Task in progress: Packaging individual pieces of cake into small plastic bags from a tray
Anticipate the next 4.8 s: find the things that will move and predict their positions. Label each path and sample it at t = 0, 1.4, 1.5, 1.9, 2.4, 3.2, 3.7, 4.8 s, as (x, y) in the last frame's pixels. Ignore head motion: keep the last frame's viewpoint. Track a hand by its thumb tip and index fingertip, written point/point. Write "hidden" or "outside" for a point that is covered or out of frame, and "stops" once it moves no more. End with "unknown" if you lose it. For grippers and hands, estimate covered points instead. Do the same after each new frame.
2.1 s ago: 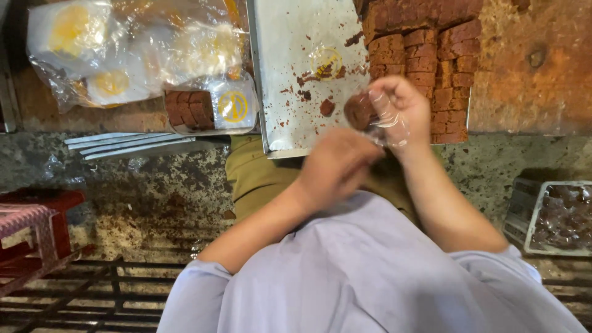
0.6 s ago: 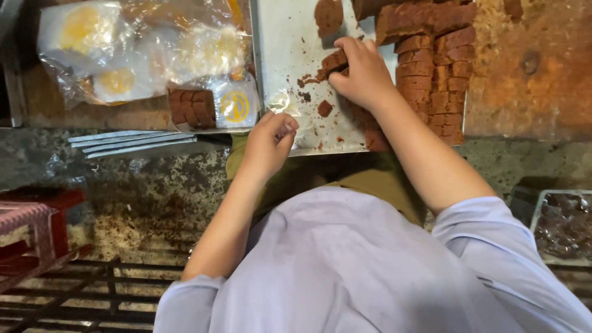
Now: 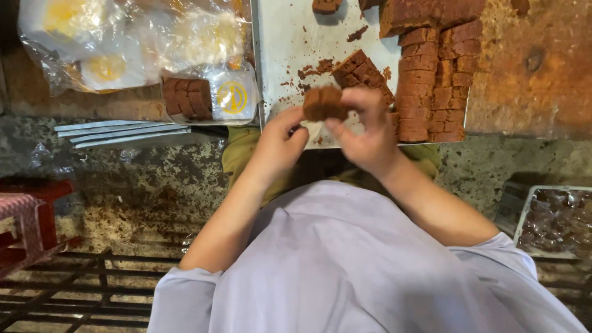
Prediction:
brown cake slice: (324, 104) (354, 140) (368, 34) hidden hidden hidden hidden hidden
clear plastic bag: (289, 113) (343, 137) (372, 34) hidden hidden hidden hidden hidden
brown cake slice: hidden hidden hidden (353, 22) (280, 92) hidden hidden hidden
clear plastic bag: hidden (234, 97) (230, 90) (234, 95) (269, 84) hidden hidden hidden
brown cake slice: hidden hidden hidden hidden (356, 71) (350, 76) (294, 79) (338, 78)
clear plastic bag: hidden hidden hidden hidden hidden (235, 95) (260, 108) (331, 78)
left hand: (308, 129)/(317, 110) (317, 138)/(326, 124) (266, 113)/(269, 100) (246, 105)/(251, 103) (269, 105)/(279, 70) (248, 119)/(252, 113) (264, 112)/(265, 96) (342, 122)/(354, 105)
right hand: (325, 122)/(343, 95) (355, 112)/(342, 105) (389, 69)/(397, 58) (354, 26)/(351, 19) (290, 112)/(281, 99) (352, 58)/(355, 55) (328, 67)/(327, 70) (327, 94)/(337, 48)

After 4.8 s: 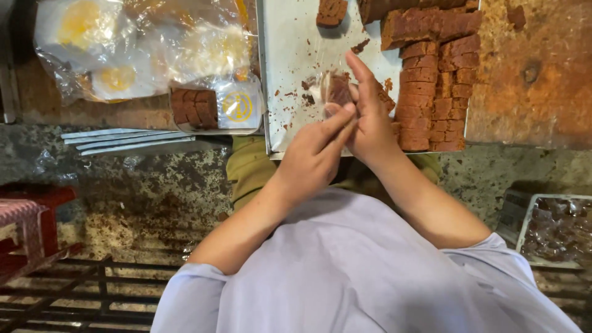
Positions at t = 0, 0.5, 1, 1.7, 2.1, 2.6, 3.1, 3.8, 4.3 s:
brown cake slice: hidden (363, 99) (340, 121) (329, 131) (327, 120) hidden hidden hidden hidden
clear plastic bag: (238, 105) (239, 101) (235, 103) (297, 96) (317, 105) hidden hidden hidden hidden
brown cake slice: hidden hidden hidden hidden hidden hidden (335, 82) (306, 103) hidden
clear plastic bag: hidden hidden hidden hidden (237, 109) (239, 100) (244, 107) (306, 93) hidden
round cake slice: hidden hidden hidden hidden hidden (312, 117) (289, 125) stops
left hand: (344, 133)/(355, 116) (252, 121)/(255, 119) (253, 121)/(253, 114) (307, 131)/(319, 101) (318, 131)/(326, 108) (252, 130)/(256, 119) (272, 121)/(282, 104) (327, 140)/(340, 112) (261, 119)/(260, 116)
right hand: (329, 106)/(339, 62) (371, 99)/(362, 68) (343, 141)/(339, 100) (332, 141)/(338, 101) (323, 130)/(326, 90) (327, 115)/(321, 80) (333, 102)/(351, 77) (326, 101)/(333, 77) (344, 94)/(341, 63)

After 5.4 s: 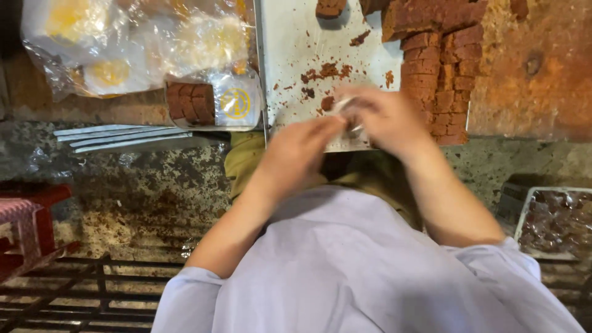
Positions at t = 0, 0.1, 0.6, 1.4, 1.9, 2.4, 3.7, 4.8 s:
round cake slice: (354, 113) (397, 38) hidden hidden hidden hidden hidden hidden
clear plastic bag: (350, 116) (401, 26) hidden hidden hidden hidden hidden hidden
brown cake slice: hidden (384, 131) (369, 119) (371, 80) (332, 117) hidden hidden hidden
clear plastic bag: (235, 103) (234, 101) (236, 99) (237, 101) (320, 91) hidden hidden hidden
brown cake slice: hidden hidden hidden (333, 124) (333, 124) (333, 124) (319, 97) hidden
clear plastic bag: hidden hidden hidden hidden (238, 102) (236, 100) (308, 90) hidden
left hand: (319, 139)/(336, 119) (277, 120)/(285, 101) (250, 110)/(251, 109) (233, 120)/(230, 85) (323, 122)/(331, 92) (259, 120)/(261, 112) (334, 126)/(346, 106) (250, 113)/(250, 96)
right hand: (356, 99)/(345, 86) (407, 77)/(424, 47) (371, 131)/(360, 98) (365, 98)/(368, 76) (335, 134)/(326, 92) (371, 108)/(345, 66) (333, 118)/(323, 80) (367, 83)/(385, 62)

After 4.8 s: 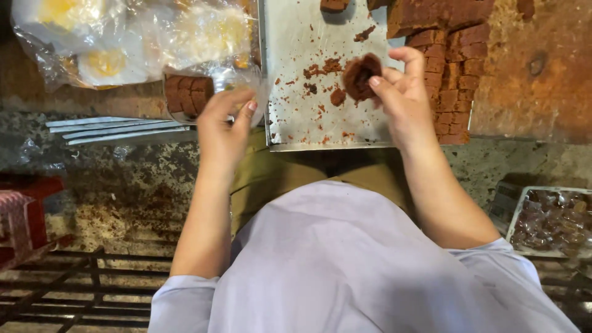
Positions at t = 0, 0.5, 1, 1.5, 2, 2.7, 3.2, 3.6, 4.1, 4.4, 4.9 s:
brown cake slice: (362, 77) (328, 107) (369, 122) hidden hidden hidden hidden hidden hidden hidden hidden
clear plastic bag: (239, 93) (291, 106) (366, 119) hidden hidden hidden hidden hidden hidden hidden hidden
brown cake slice: hidden hidden hidden hidden hidden (400, 40) (332, 107) (410, 24) hidden hidden hidden
clear plastic bag: hidden hidden (236, 99) (306, 99) (293, 111) (288, 104) (317, 76) (406, 21) hidden hidden hidden
brown cake slice: hidden hidden hidden hidden (372, 106) (328, 125) (328, 125) (328, 125) (343, 82) (337, 104) (360, 131)
clear plastic bag: hidden hidden hidden hidden hidden hidden (239, 94) (239, 92) (235, 96) (297, 104) (354, 128)
left hand: (251, 108)/(252, 91) (324, 128)/(337, 105) (362, 146)/(377, 127) (295, 108)/(300, 103) (289, 116)/(299, 103) (283, 115)/(287, 110) (322, 112)/(334, 77) (284, 111)/(286, 98) (238, 104)/(238, 98) (300, 115)/(315, 84) (346, 153)/(364, 136)
right hand: (372, 81)/(391, 59) (336, 123)/(340, 107) (359, 117)/(365, 94) (431, 124)/(435, 131) (368, 136)/(382, 97) (382, 50)/(407, 40) (331, 126)/(330, 107) (405, 81)/(422, 64) (343, 100)/(342, 76) (342, 119)/(364, 93) (356, 115)/(347, 99)

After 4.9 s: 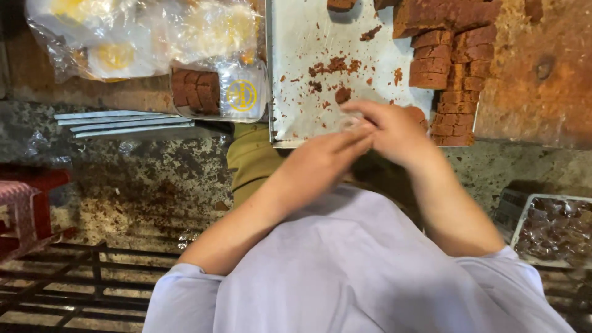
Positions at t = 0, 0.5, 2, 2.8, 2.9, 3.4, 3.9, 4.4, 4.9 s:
brown cake slice: (416, 117) (399, 127) hidden hidden hidden hidden hidden hidden hidden
brown cake slice: hidden hidden (357, 80) (309, 111) (309, 105) hidden hidden hidden hidden
clear plastic bag: hidden hidden (239, 87) (290, 88) (296, 82) hidden hidden hidden hidden
round cake slice: hidden hidden (309, 127) (309, 127) (309, 127) (309, 127) (316, 102) (327, 119) (362, 104)
clear plastic bag: hidden hidden hidden hidden (240, 93) (236, 85) (251, 89) (320, 97) (364, 100)
left hand: (347, 151)/(365, 134) (266, 107)/(260, 104) (254, 105)/(263, 94) (289, 111)/(303, 75) (295, 116)/(309, 83) (264, 102)/(259, 98) (268, 113)/(280, 90) (318, 122)/(323, 81) (362, 146)/(371, 127)
right hand: (357, 113)/(349, 98) (405, 141)/(392, 111) (416, 74)/(409, 44) (305, 118)/(300, 101) (309, 118)/(307, 89) (368, 79)/(385, 47) (315, 120)/(338, 97) (335, 142)/(320, 108) (361, 128)/(352, 106)

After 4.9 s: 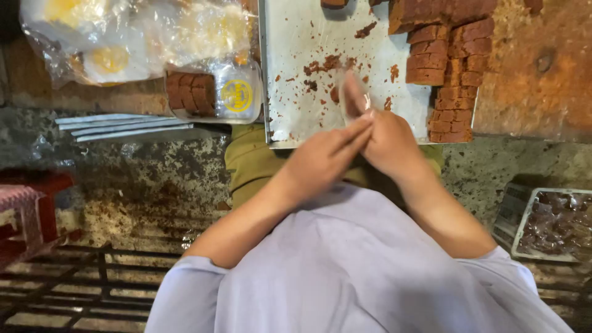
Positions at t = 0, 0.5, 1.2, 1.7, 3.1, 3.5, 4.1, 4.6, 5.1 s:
brown cake slice: (426, 77) (414, 84) (329, 108) hidden hidden hidden hidden hidden hidden
clear plastic bag: (237, 95) (238, 88) (315, 89) hidden hidden hidden hidden hidden hidden
brown cake slice: hidden hidden (425, 64) (425, 64) (293, 130) (314, 116) (352, 117) hidden hidden
clear plastic bag: hidden hidden (236, 99) (235, 91) (223, 88) (291, 110) (352, 107) hidden hidden
brown cake slice: hidden hidden hidden hidden (419, 51) (419, 51) (419, 51) (409, 62) (317, 110)
clear plastic bag: hidden hidden hidden hidden hidden hidden (233, 98) (231, 87) (296, 88)
left hand: (356, 146)/(365, 126) (254, 99)/(247, 108) (316, 115)/(328, 88) (254, 105)/(256, 92) (223, 103)/(205, 74) (298, 132)/(309, 94) (319, 133)/(335, 112) (245, 101)/(247, 106) (302, 116)/(313, 81)
right hand: (356, 127)/(347, 105) (415, 98)/(427, 88) (326, 121)/(328, 85) (460, 58)/(505, 24) (295, 142)/(292, 123) (331, 130)/(338, 114) (365, 100)/(355, 85) (413, 74)/(427, 62) (317, 121)/(311, 98)

